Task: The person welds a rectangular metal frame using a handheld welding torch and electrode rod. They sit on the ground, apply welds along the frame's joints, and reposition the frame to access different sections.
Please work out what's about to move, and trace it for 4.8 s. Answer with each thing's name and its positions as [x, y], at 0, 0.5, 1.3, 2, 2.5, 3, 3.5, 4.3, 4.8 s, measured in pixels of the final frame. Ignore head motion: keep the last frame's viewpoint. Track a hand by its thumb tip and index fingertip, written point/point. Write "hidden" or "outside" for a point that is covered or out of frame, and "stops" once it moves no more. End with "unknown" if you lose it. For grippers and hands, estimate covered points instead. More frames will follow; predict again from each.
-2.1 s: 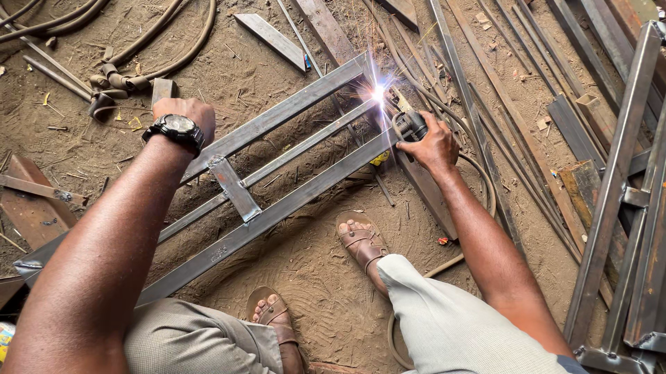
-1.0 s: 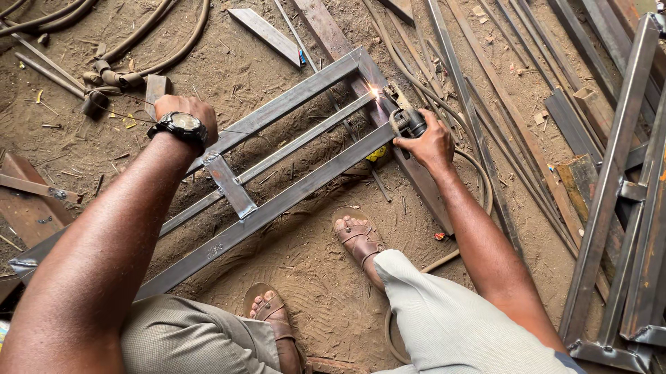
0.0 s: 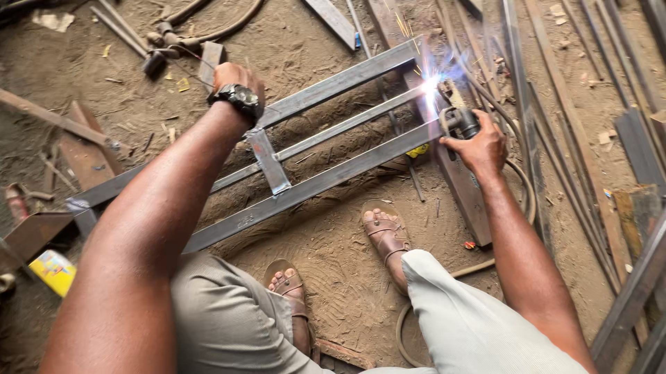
welding electrode holder with cable: [458, 117] [456, 120] [454, 122] [453, 122] [453, 116] [452, 118] [452, 118] [470, 123] [472, 150]
dark glasses with thin wire arms: [211, 71] [217, 77] [228, 77] [226, 76] stops
short welding electrode stub: [432, 89] [432, 89] [433, 89] [433, 90] [434, 89] hidden hidden [442, 91] [448, 114]
left hand: [254, 87]/[245, 87] [252, 105]/[231, 104] [263, 103]/[255, 101] [260, 106]/[247, 105] [259, 108]/[244, 106] [259, 104]/[245, 102] [259, 106]/[247, 104] [256, 103]/[240, 100] [258, 101]/[247, 103]
right hand: [438, 139]/[476, 107] [435, 137]/[472, 107] [434, 140]/[472, 108] [433, 143]/[471, 106] [431, 134]/[471, 99] [428, 135]/[469, 98] [430, 135]/[469, 102] [448, 141]/[485, 110] [450, 166]/[487, 140]

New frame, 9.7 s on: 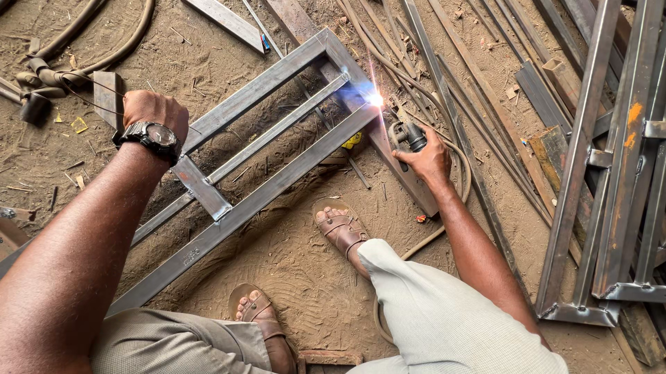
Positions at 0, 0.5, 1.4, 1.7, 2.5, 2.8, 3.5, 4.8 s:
welding electrode holder with cable: [408, 132] [409, 133] [411, 134] [411, 134] [413, 133] [414, 132] [440, 131] [357, 15]
dark glasses with thin wire arms: [121, 102] [120, 101] [119, 101] [118, 102] [118, 102] [118, 102] [92, 131] [74, 332]
left hand: [171, 130]/[158, 132] [170, 134]/[155, 132] [172, 126]/[161, 129] [170, 132]/[154, 132] [170, 129]/[158, 131] [168, 132]/[154, 131] [136, 141]/[117, 147] [79, 317]/[67, 321]
right hand: [392, 151]/[418, 122] [391, 152]/[421, 125] [394, 151]/[422, 124] [394, 151]/[423, 124] [394, 150]/[423, 123] [394, 150]/[423, 123] [429, 158]/[448, 133] [395, 84]/[397, 45]

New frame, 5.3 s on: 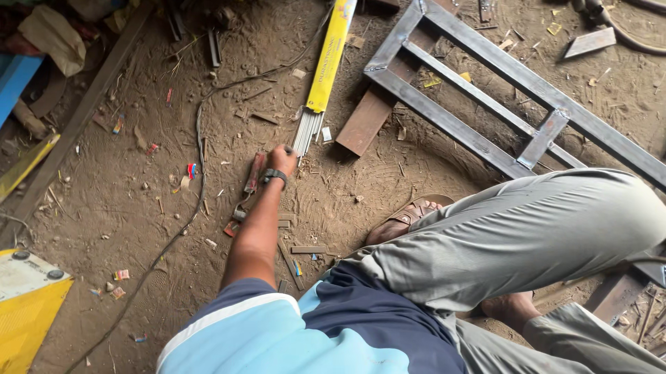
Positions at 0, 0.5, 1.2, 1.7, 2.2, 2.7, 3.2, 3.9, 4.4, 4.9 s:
dark glasses with thin wire arms: [288, 151] [287, 159] [285, 171] [314, 182] [343, 193] [546, 123] [547, 136] [547, 139] [543, 129] [553, 140]
long welding electrode rod: hidden hidden [305, 153] [314, 135] [360, 180] [657, 118] [633, 146] [626, 154] [614, 151] [638, 158]
left hand: [300, 145]/[295, 145] [321, 131]/[318, 130] [304, 169]/[290, 164] [315, 151]/[312, 148] [355, 197]/[354, 192] [563, 130]/[560, 121] [564, 144]/[566, 135] [560, 148]/[564, 140] [551, 135]/[556, 128] [568, 146]/[573, 141]

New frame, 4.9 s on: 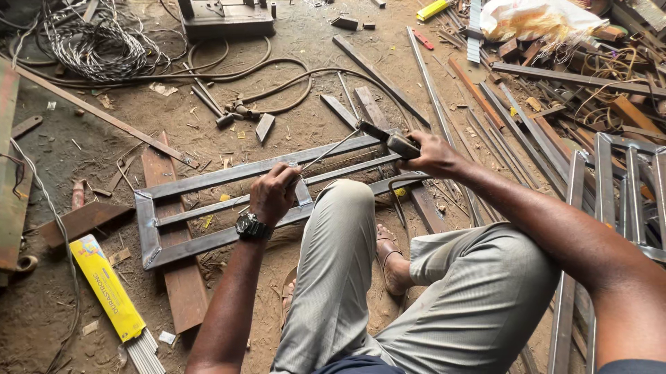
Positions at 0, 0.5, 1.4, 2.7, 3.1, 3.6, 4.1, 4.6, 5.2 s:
welding electrode holder with cable: [395, 143] [398, 147] [398, 140] [482, 146] [454, 146] [435, 163] [432, 165] stops
dark glasses with thin wire arms: [290, 181] hidden hidden [375, 75] [279, 102] [254, 109] [265, 133] [258, 142] [256, 147]
long welding electrode rod: [328, 152] [327, 152] [327, 145] [442, 109] [426, 112] [411, 124] stops
left hand: [299, 177]/[298, 172] [292, 170]/[294, 166] [293, 166]/[289, 163] [385, 83]/[368, 55] [286, 118]/[264, 107] [277, 115]/[257, 121] [265, 136]/[257, 138] [267, 147]/[248, 150] [266, 157]/[248, 151]
right hand: [398, 166]/[409, 151] [399, 168]/[415, 153] [401, 171]/[408, 142] [456, 172]/[497, 125] [428, 164]/[459, 162] [415, 187]/[449, 161] [412, 186]/[449, 156] stops

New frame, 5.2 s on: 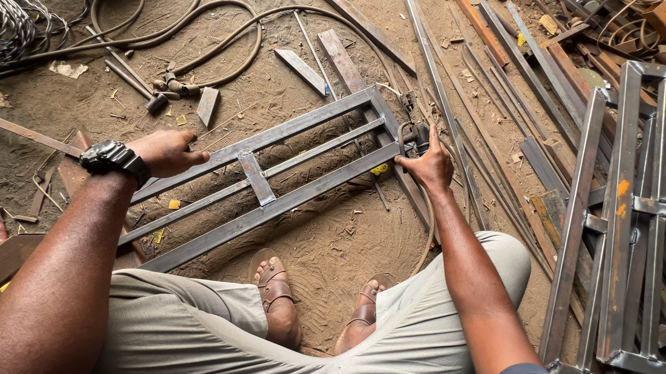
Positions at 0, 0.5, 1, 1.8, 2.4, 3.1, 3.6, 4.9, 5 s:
long welding electrode rod: [389, 88] [389, 89] [388, 90] [387, 91] [388, 93] [387, 96] [386, 98] stops

